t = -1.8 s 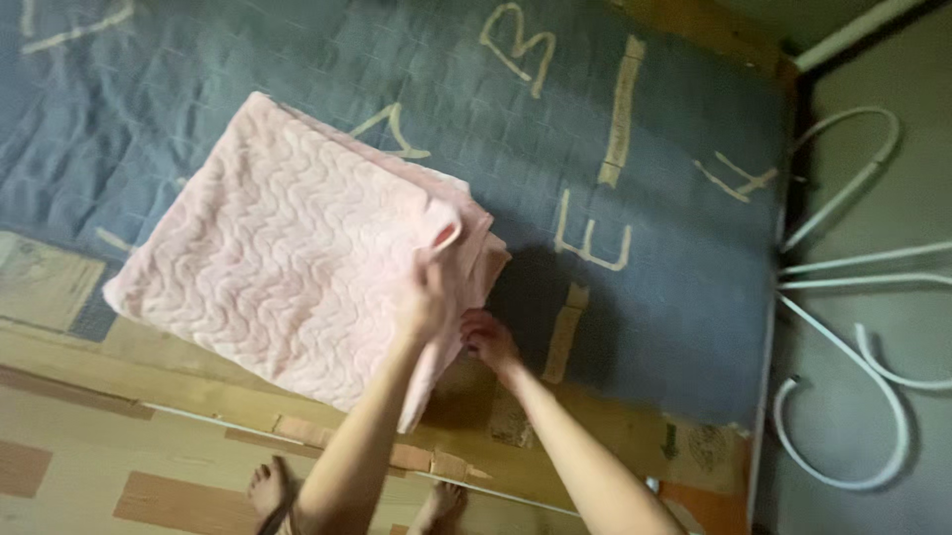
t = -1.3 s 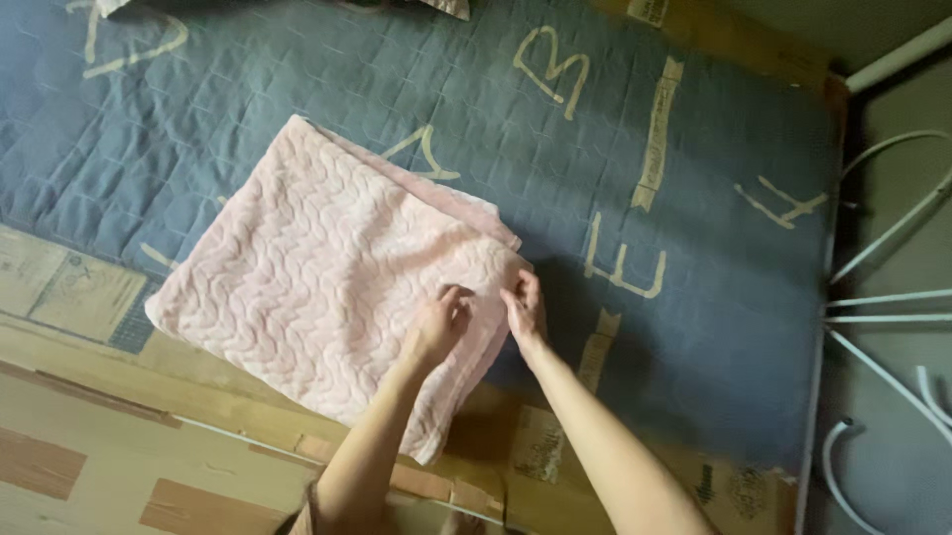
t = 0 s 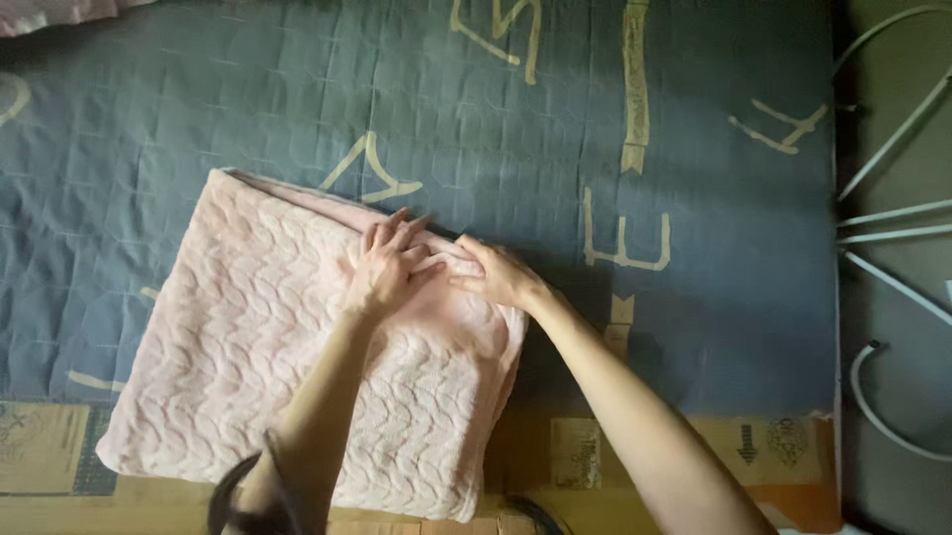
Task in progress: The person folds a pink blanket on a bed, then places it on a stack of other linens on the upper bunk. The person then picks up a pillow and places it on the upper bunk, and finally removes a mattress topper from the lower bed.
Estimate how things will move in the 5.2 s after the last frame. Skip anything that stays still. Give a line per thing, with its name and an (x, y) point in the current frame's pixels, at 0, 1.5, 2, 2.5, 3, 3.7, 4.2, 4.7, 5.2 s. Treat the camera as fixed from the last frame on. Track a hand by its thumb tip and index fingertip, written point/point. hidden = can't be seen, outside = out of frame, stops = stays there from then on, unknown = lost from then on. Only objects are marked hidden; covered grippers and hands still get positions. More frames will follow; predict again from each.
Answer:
pink quilted blanket: (320, 349) (326, 346) (330, 354) (326, 354) (309, 348) (335, 347) stops
left hand: (441, 266)/(426, 258) (416, 289)/(406, 253) (430, 333)/(387, 295) (437, 339)/(389, 305) (433, 329)/(384, 291) (345, 236)/(334, 194) (321, 199)/(318, 187) (322, 301)/(337, 259) (272, 320)/(244, 271)
right hand: (452, 283)/(460, 257) (429, 347)/(438, 293) (442, 361)/(462, 299) (443, 370)/(457, 305) (437, 363)/(455, 301) (408, 317)/(458, 266) (411, 320)/(460, 268) (349, 318)/(360, 275) (399, 345)/(417, 300)

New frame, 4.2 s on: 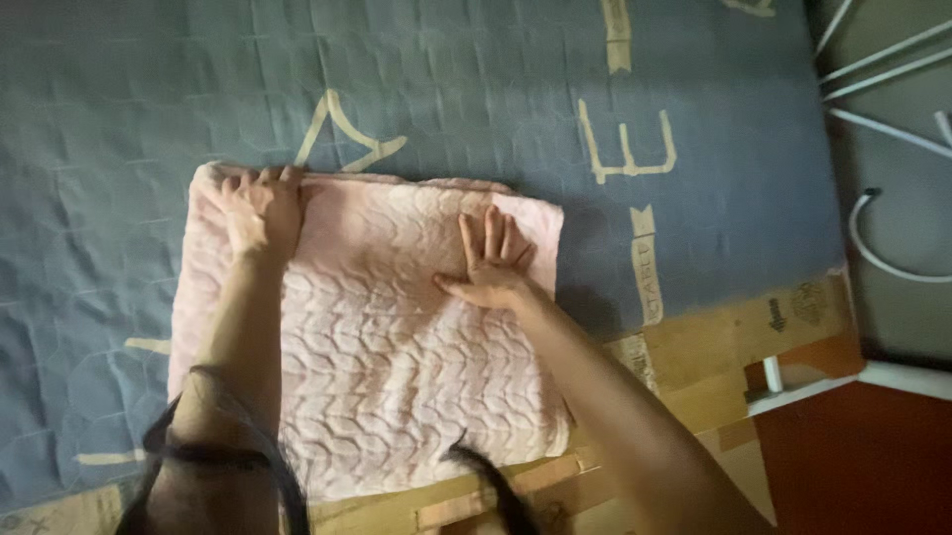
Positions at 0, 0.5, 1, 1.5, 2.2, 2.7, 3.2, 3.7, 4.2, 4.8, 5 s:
pink quilted blanket: (372, 330) (375, 331) (379, 330) (364, 314) outside outside outside outside outside outside outside
left hand: (303, 180)/(294, 167) (344, 288)/(347, 240) (299, 322)/(250, 280) (285, 402)/(189, 425) outside outside outside outside unknown
right hand: (437, 283)/(469, 217) (380, 298)/(376, 251) (438, 311)/(446, 260) (486, 369)/(520, 340) outside/(527, 502) outside outside outside unknown

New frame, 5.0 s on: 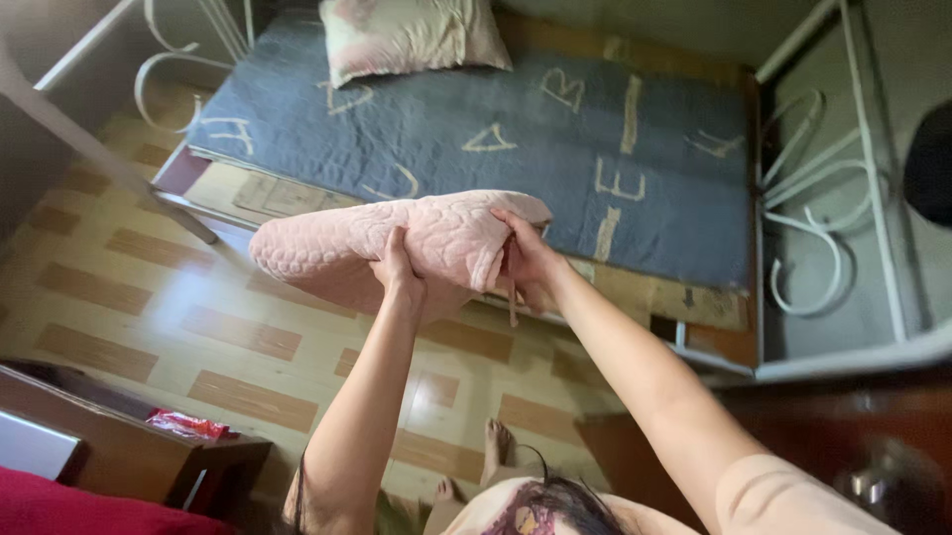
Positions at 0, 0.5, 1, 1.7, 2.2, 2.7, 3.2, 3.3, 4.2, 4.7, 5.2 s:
pink quilted blanket: (402, 245) (467, 288) (503, 286) (482, 178) outside outside outside outside outside outside outside
left hand: (400, 228)/(376, 244) (463, 270)/(434, 278) (494, 264)/(465, 263) (458, 111)/(465, 117) outside outside outside outside outside outside outside
right hand: (493, 209)/(473, 225) (556, 271)/(532, 281) (593, 275)/(585, 296) (546, 251)/(565, 163) (394, 66)/outside outside outside outside outside outside outside

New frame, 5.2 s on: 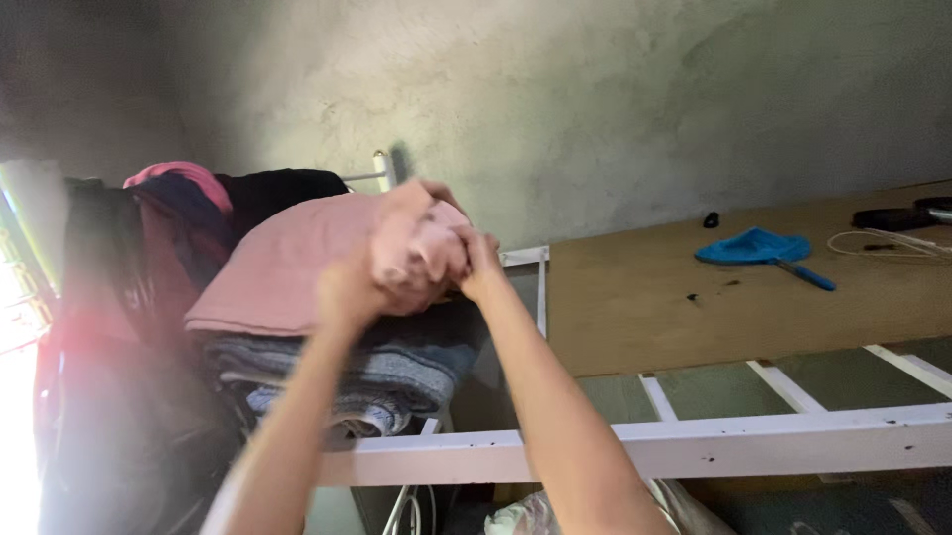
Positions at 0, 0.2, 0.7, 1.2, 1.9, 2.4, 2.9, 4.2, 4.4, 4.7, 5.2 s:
pink quilted blanket: (335, 260) (357, 266) (370, 283) (374, 282) (363, 275) (407, 285) hidden hidden hidden hidden hidden
left hand: (399, 285)/(375, 247) (366, 301)/(369, 285) (413, 243)/(424, 256) (456, 280)/(442, 249) (454, 291)/(443, 259) (454, 316)/(429, 276) outside outside outside outside outside
right hand: (455, 227)/(454, 229) (482, 237)/(499, 234) (475, 280)/(475, 284) (486, 257)/(502, 219) (442, 264)/(452, 247) (471, 346)/(476, 323) outside outside outside outside outside

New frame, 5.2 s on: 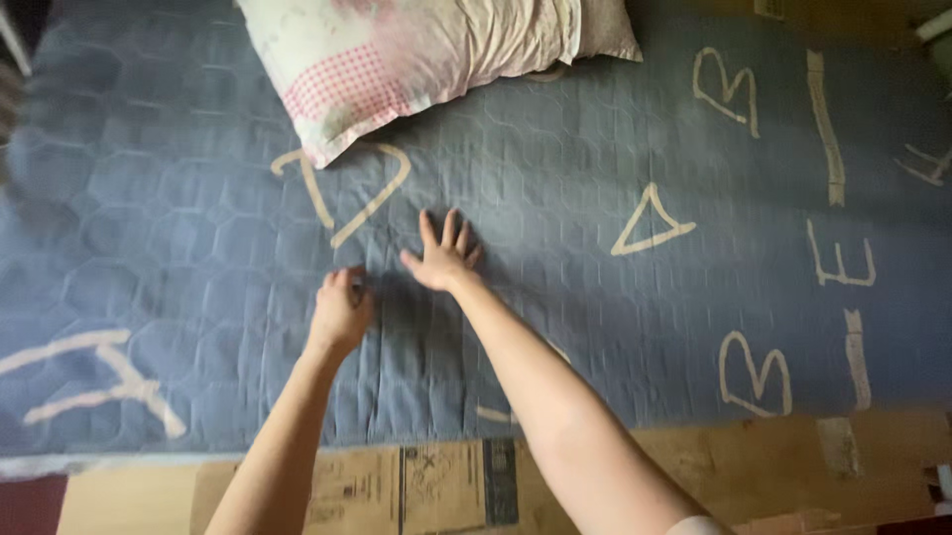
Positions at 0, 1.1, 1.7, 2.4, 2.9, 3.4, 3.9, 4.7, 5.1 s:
white and pink floral pillow: (424, 52) (388, 43) (462, 184) outside outside outside outside hidden hidden
left hand: (369, 290)/(360, 267) (363, 186)/(362, 197) (470, 371)/(456, 327) outside outside outside outside unknown
right hand: (403, 257)/(427, 208) (387, 254)/(421, 204) (555, 331)/(515, 329) (732, 458)/(703, 479) (880, 453)/(820, 435) outside/(816, 524) outside outside unknown

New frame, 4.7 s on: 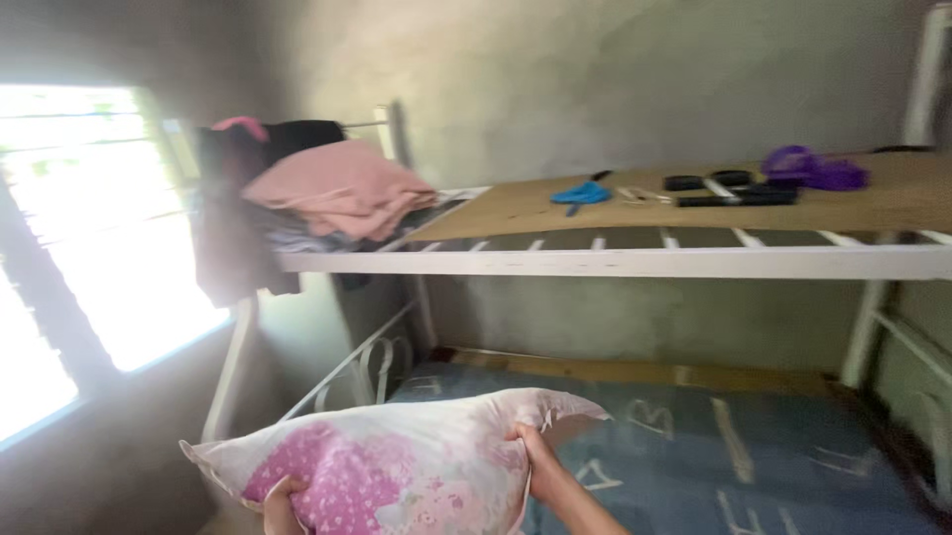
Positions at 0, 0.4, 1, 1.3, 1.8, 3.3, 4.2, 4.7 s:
white and pink floral pillow: (402, 468) (259, 425) (292, 256) (337, 222) (321, 169) (308, 151) hidden hidden
left hand: (311, 494)/(305, 467) (147, 447)/(142, 432) (200, 298)/(186, 288) (260, 248)/(249, 239) (262, 188)/(256, 171) (348, 212)/(308, 203) (634, 528)/(649, 498) outside
right hand: (508, 433)/(490, 437) (382, 331)/(372, 333) (402, 196)/(399, 198) (443, 166)/(443, 168) (422, 133)/(418, 136) (361, 221)/(353, 193) outside/(635, 521) outside

